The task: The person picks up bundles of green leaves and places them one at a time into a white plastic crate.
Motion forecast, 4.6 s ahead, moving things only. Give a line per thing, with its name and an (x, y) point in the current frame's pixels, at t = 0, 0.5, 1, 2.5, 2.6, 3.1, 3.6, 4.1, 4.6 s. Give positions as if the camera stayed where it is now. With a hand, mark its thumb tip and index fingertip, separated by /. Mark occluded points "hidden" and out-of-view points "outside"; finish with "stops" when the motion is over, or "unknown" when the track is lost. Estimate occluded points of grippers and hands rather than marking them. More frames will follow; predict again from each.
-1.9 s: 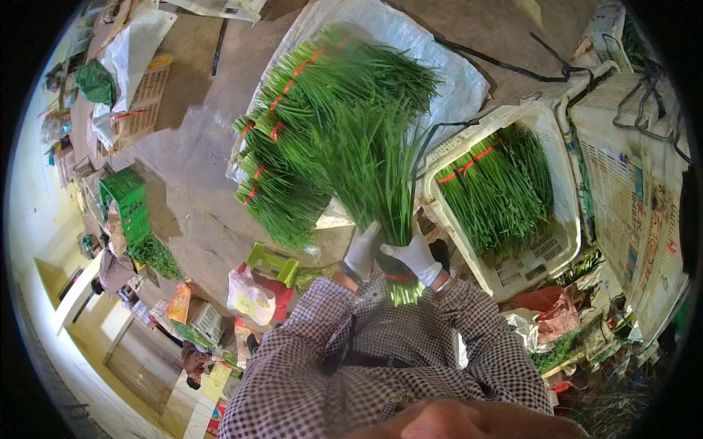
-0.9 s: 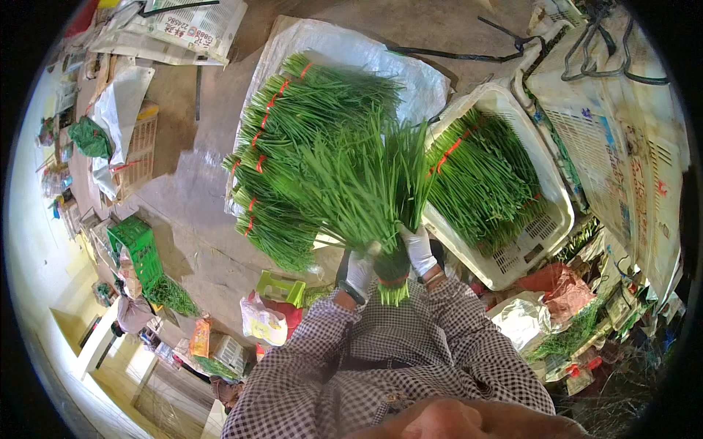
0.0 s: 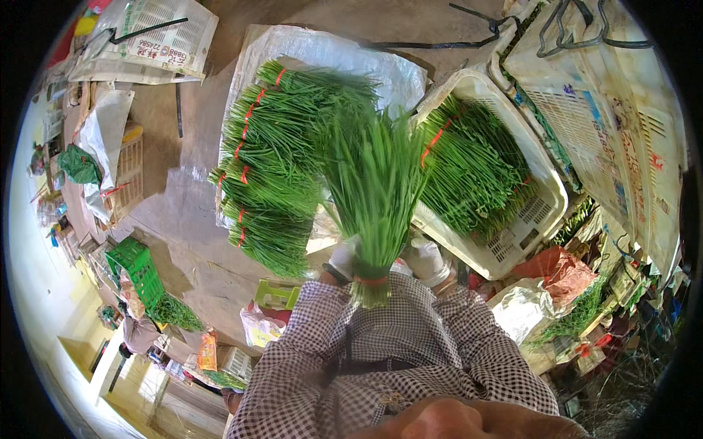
bundle of green leaves with red band: (373, 198) (373, 192) (373, 193) (371, 205) (373, 207) (381, 221) (382, 228) (401, 259) (375, 260)
left hand: (369, 229)/(378, 223) (358, 232)/(372, 226) (362, 231)/(364, 221) (336, 233)/(337, 230) (336, 234)/(338, 232) (341, 245)/(336, 244) (340, 250)/(333, 243) (354, 273)/(352, 257) (337, 274)/(325, 269)
right hand: (398, 246)/(401, 225) (396, 229)/(396, 218) (440, 204)/(458, 183) (457, 154)/(448, 138) (456, 161)/(451, 151) (452, 166)/(446, 143) (457, 268)/(444, 264) (418, 190)/(394, 175) (421, 227)/(416, 223)

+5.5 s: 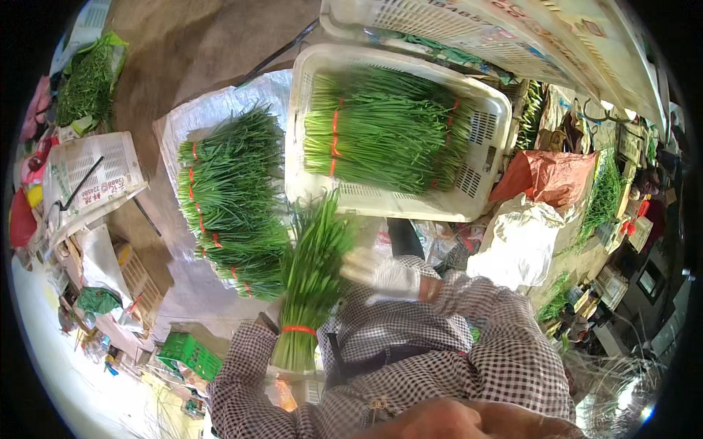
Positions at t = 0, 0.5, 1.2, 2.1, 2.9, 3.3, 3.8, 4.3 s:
bundle of green leaves with red band: (313, 274) (365, 243) (455, 135) (384, 106) (380, 112) stops
bundle of green leaves with red band: (233, 173) (233, 173) (233, 173) (233, 173) (233, 173) (233, 173) (233, 173) (236, 189)
left hand: (299, 285)/(317, 284) (349, 238)/(374, 238) (371, 162)/(364, 155) (335, 139)/(324, 118) (358, 101)/(341, 93) (332, 149)/(328, 134) (219, 210)/(215, 209) (204, 188)/(206, 198)
right hand: (371, 306)/(345, 263) (379, 298)/(361, 241) (450, 142)/(455, 114) (340, 117)/(344, 85) (382, 120)/(392, 94) (360, 126)/(361, 102) (266, 166)/(276, 163) (269, 165)/(274, 160)

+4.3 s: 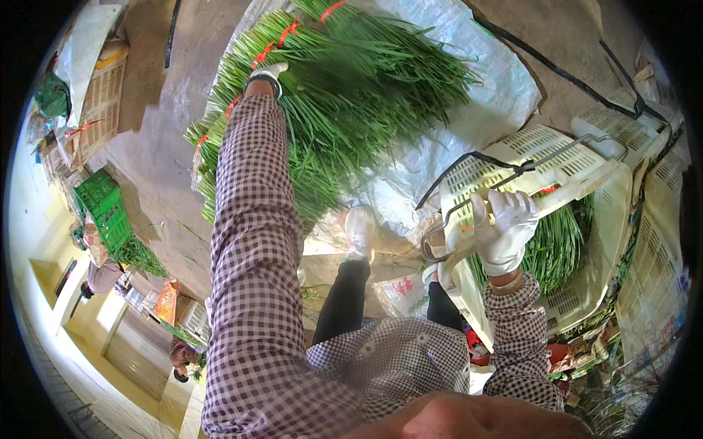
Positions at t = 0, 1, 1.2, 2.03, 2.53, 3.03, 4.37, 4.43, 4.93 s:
bundle of green leaves with red band: (321, 101) (363, 282) (396, 332) (442, 313) (453, 313) (427, 318) (578, 239) stops
left hand: (287, 61)/(272, 74) (337, 289)/(330, 261) (358, 327)/(354, 298) (406, 350)/(413, 330) (390, 337)/(395, 326) (382, 318)/(385, 305) (517, 269)/(513, 258) (518, 266)/(514, 251) (547, 207)/(574, 189)
right hand: (478, 195)/(489, 200) (448, 229)/(462, 195) (396, 363)/(405, 298) (423, 344)/(450, 306) (449, 329)/(457, 312) (457, 362)/(498, 348) (558, 189)/(581, 179) (556, 189)/(581, 176) (554, 220)/(580, 217)

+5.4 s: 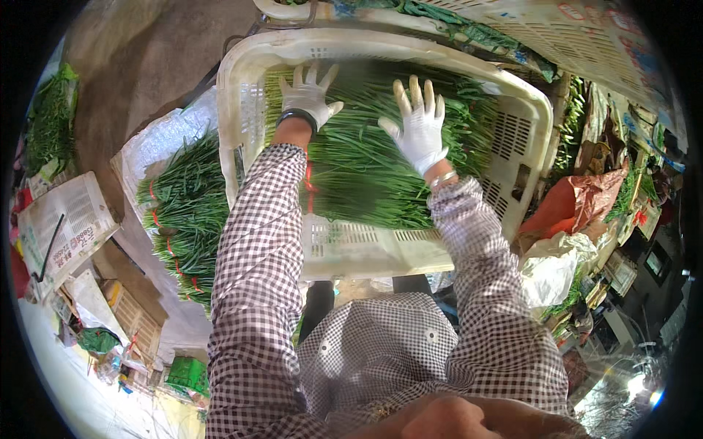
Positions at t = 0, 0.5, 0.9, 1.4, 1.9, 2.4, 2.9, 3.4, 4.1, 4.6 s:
bundle of green leaves with red band: (230, 279) (230, 279) (230, 279) (230, 279) (239, 272) (205, 319) (232, 303) (250, 297) (349, 228) (401, 183)
left hand: (340, 104)/(336, 66) (343, 110)/(331, 65) (229, 264)/(217, 259) (205, 276)/(204, 280) (211, 268)/(213, 279) (210, 329)/(209, 319) (277, 349)/(242, 355) (249, 346)/(259, 318) (309, 299)/(310, 282) (292, 312)/(287, 299)
right hand: (380, 121)/(397, 83) (376, 136)/(388, 99) (255, 233)/(240, 215) (232, 230)/(244, 226) (232, 232)/(243, 228) (234, 231)/(243, 225) (256, 325)/(253, 301) (297, 303)/(291, 287) (419, 256)/(420, 214) (455, 214)/(453, 196)

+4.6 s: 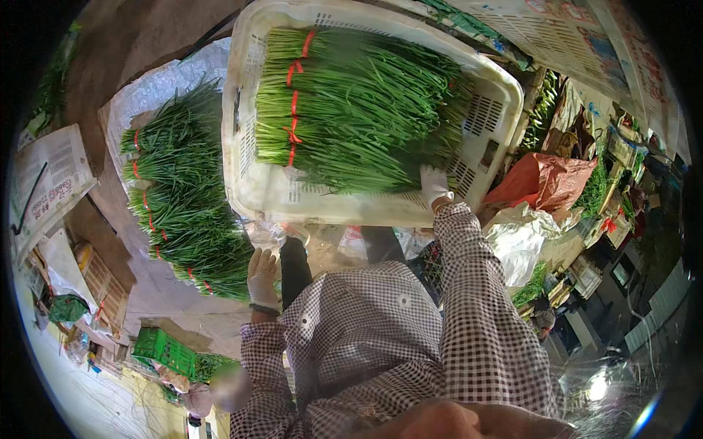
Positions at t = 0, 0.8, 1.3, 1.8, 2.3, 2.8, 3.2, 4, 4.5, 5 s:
bundle of green leaves with red band: (379, 151) (366, 137) (366, 137) (366, 137) (366, 137) (366, 137) (366, 137) (366, 137) hidden hidden
bundle of green leaves with red band: (181, 157) (181, 157) (181, 157) (181, 157) (180, 162) (178, 251) (212, 250) (278, 200) (349, 143) (372, 131)
left hand: (265, 259)/(261, 248) (249, 244)/(244, 237) (193, 251)/(190, 250) (152, 169)/(150, 175) (166, 164)/(165, 161) (195, 260)/(176, 262) (246, 296)/(213, 297) (286, 244)/(296, 231) (338, 219)/(332, 206) (321, 227)/(320, 213)
right hand: (427, 185)/(427, 168) (246, 181)/(254, 170) (235, 182)/(247, 173) (238, 198)/(234, 191) (232, 200)/(239, 196) (224, 200)/(242, 191) (242, 273)/(251, 230) (337, 247)/(348, 189) (417, 180)/(420, 131) (435, 161)/(437, 134)

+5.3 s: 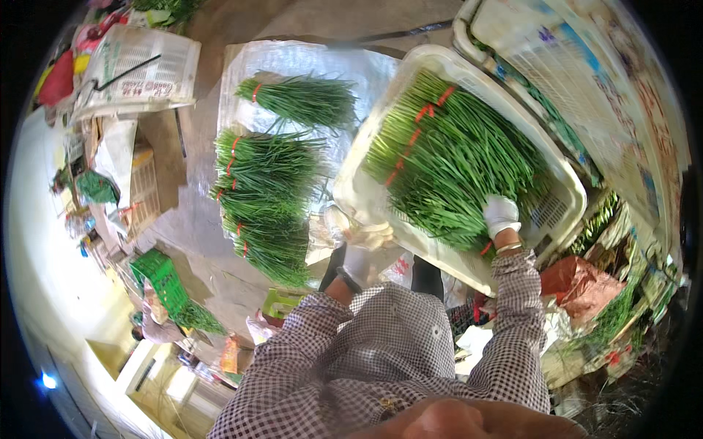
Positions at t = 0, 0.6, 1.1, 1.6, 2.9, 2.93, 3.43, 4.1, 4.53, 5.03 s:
bundle of green leaves with red band: (461, 187) (488, 183) (488, 183) (488, 183) (488, 183) (488, 183) (488, 183) hidden hidden hidden
bundle of green leaves with red band: (301, 99) (301, 99) (301, 106) (248, 155) (363, 199) (368, 197) (433, 184) (450, 198) (452, 201) (442, 194)
left hand: (380, 238)/(383, 227) (275, 112)/(276, 113) (280, 104)/(279, 104) (273, 173)/(260, 163) (345, 228)/(371, 224) (344, 229)/(372, 224) (412, 220)/(423, 214) (439, 227)/(442, 221) (441, 235)/(443, 228) (423, 235)/(429, 218)
right hand: (483, 211)/(487, 203) (332, 137)/(350, 142) (335, 143)/(347, 139) (334, 139)/(353, 142) (396, 253)/(433, 207) (398, 258)/(437, 211) (441, 267)/(472, 225) (513, 197)/(513, 173) (511, 183)/(510, 173) (505, 178)/(506, 163)

